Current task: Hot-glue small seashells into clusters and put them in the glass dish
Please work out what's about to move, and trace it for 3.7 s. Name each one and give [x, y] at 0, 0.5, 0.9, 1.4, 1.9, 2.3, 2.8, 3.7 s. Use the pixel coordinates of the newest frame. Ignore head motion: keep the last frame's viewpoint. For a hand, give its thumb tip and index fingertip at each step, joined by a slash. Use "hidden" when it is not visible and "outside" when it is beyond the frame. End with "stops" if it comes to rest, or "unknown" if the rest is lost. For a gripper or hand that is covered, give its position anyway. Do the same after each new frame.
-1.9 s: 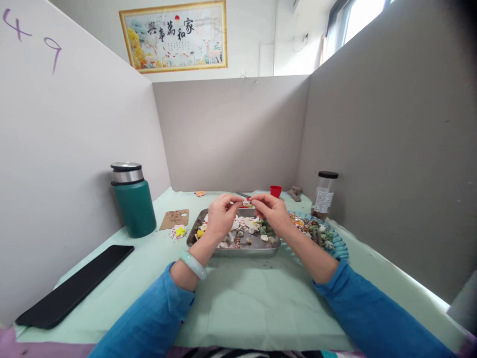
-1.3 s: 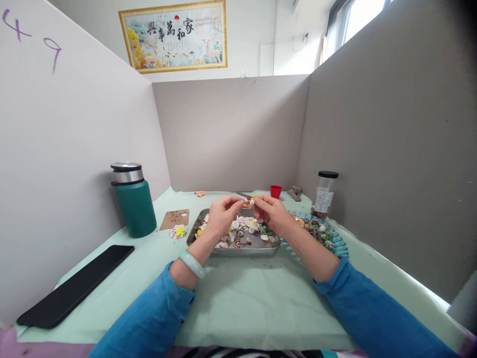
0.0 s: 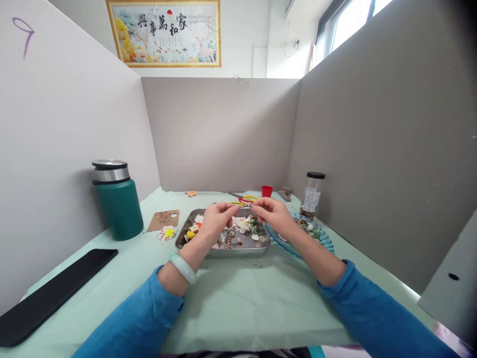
small white and brown shell cluster: [250, 206] [300, 223] [298, 233] hidden hidden hidden hidden hidden
right hand: [253, 206]/[254, 209] [301, 224]/[302, 227] [304, 231]/[305, 235] [316, 222]/[315, 224] stops

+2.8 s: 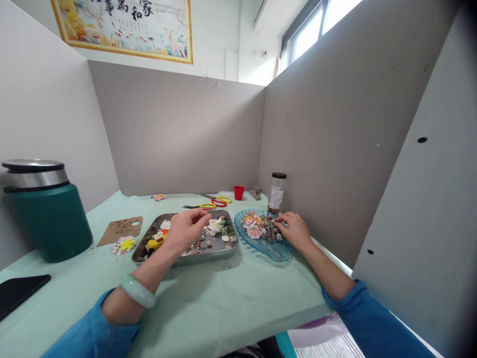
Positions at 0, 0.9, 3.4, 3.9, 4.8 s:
small greenish-white shell cluster: hidden hidden [284, 207] [257, 206] [211, 215]
left hand: [209, 218]/[209, 223] [210, 217]/[211, 223] [275, 215]/[274, 214] [240, 204]/[238, 203] [209, 215]/[205, 219]
right hand: [277, 222]/[275, 223] [277, 220]/[276, 222] [291, 209]/[289, 211] [260, 207]/[260, 210] [216, 215]/[216, 219]

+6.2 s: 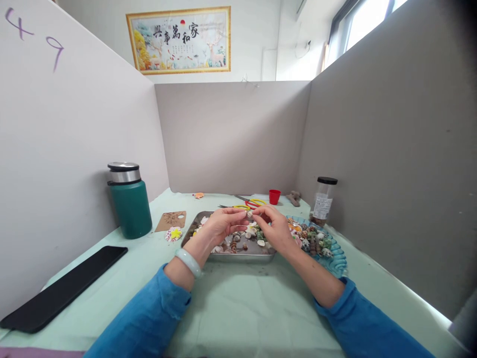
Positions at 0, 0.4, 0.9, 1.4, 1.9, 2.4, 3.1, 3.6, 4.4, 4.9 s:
small greenish-white shell cluster: [250, 214] [249, 215] [249, 212] [249, 212] [251, 213] [251, 212] [252, 209] [252, 211] [253, 210] [258, 208]
yellow hot glue gun: [198, 233] [198, 233] [198, 233] [198, 233] [198, 233] [198, 233] [198, 233] [198, 233] [216, 228] [222, 201]
left hand: [247, 214]/[248, 213] [247, 215]/[247, 212] [244, 210]/[247, 211] [249, 216]/[249, 212] [247, 216]/[250, 211] [249, 218]/[251, 209] [244, 211]/[244, 210] [246, 236]/[250, 238] [207, 237]/[210, 232] [235, 216]/[230, 214]
right hand: [255, 216]/[254, 218] [254, 217]/[253, 220] [255, 216]/[255, 219] [254, 215]/[256, 219] [254, 215]/[255, 219] [254, 215]/[255, 218] [255, 213]/[257, 216] [255, 213]/[257, 215] [256, 213]/[258, 216] [261, 209]/[262, 212]

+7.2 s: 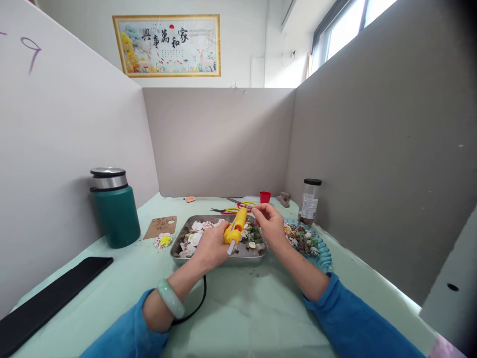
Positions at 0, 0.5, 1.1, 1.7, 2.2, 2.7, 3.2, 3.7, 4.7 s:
yellow hot glue gun: [237, 226] [238, 228] [238, 230] [237, 229] [237, 229] [236, 228] [230, 222] [228, 221] [225, 219]
left hand: [234, 240]/[232, 237] [230, 243]/[231, 234] [228, 243]/[232, 232] [227, 243]/[231, 233] [228, 243]/[231, 232] [227, 241]/[230, 230] [231, 235]/[227, 237] [232, 235]/[229, 237] [234, 229]/[223, 238]

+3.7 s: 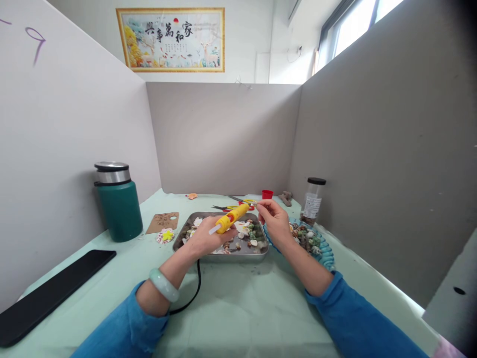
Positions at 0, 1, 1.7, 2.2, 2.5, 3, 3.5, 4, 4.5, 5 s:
left hand: [235, 232]/[231, 234] [236, 226]/[225, 234] stops

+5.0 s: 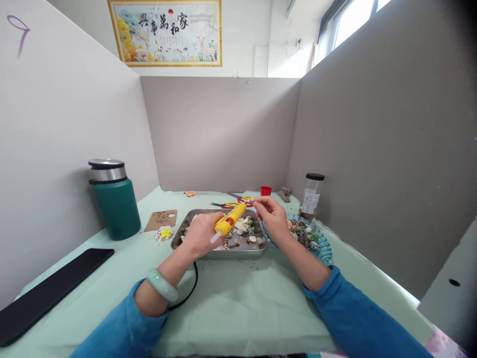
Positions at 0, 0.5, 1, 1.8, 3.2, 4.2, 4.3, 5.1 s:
small greenish-white shell cluster: [250, 202] [249, 203] [250, 203] [249, 202] [259, 198] [245, 207] [244, 207] [241, 210]
yellow hot glue gun: [230, 220] [231, 220] [233, 223] [231, 221] [188, 233] stops
left hand: [228, 229]/[221, 232] [226, 228]/[220, 231] [224, 231]/[221, 232] [222, 231]/[221, 229] [248, 238]/[247, 237] [234, 209]/[234, 208] [233, 210]/[233, 208] [233, 214]/[238, 210]
right hand: [255, 203]/[255, 203] [255, 204]/[254, 204] [255, 203]/[255, 203] [255, 203]/[255, 204] [262, 197]/[262, 198] [250, 209]/[248, 211] [249, 210]/[247, 211] [247, 213]/[245, 216]

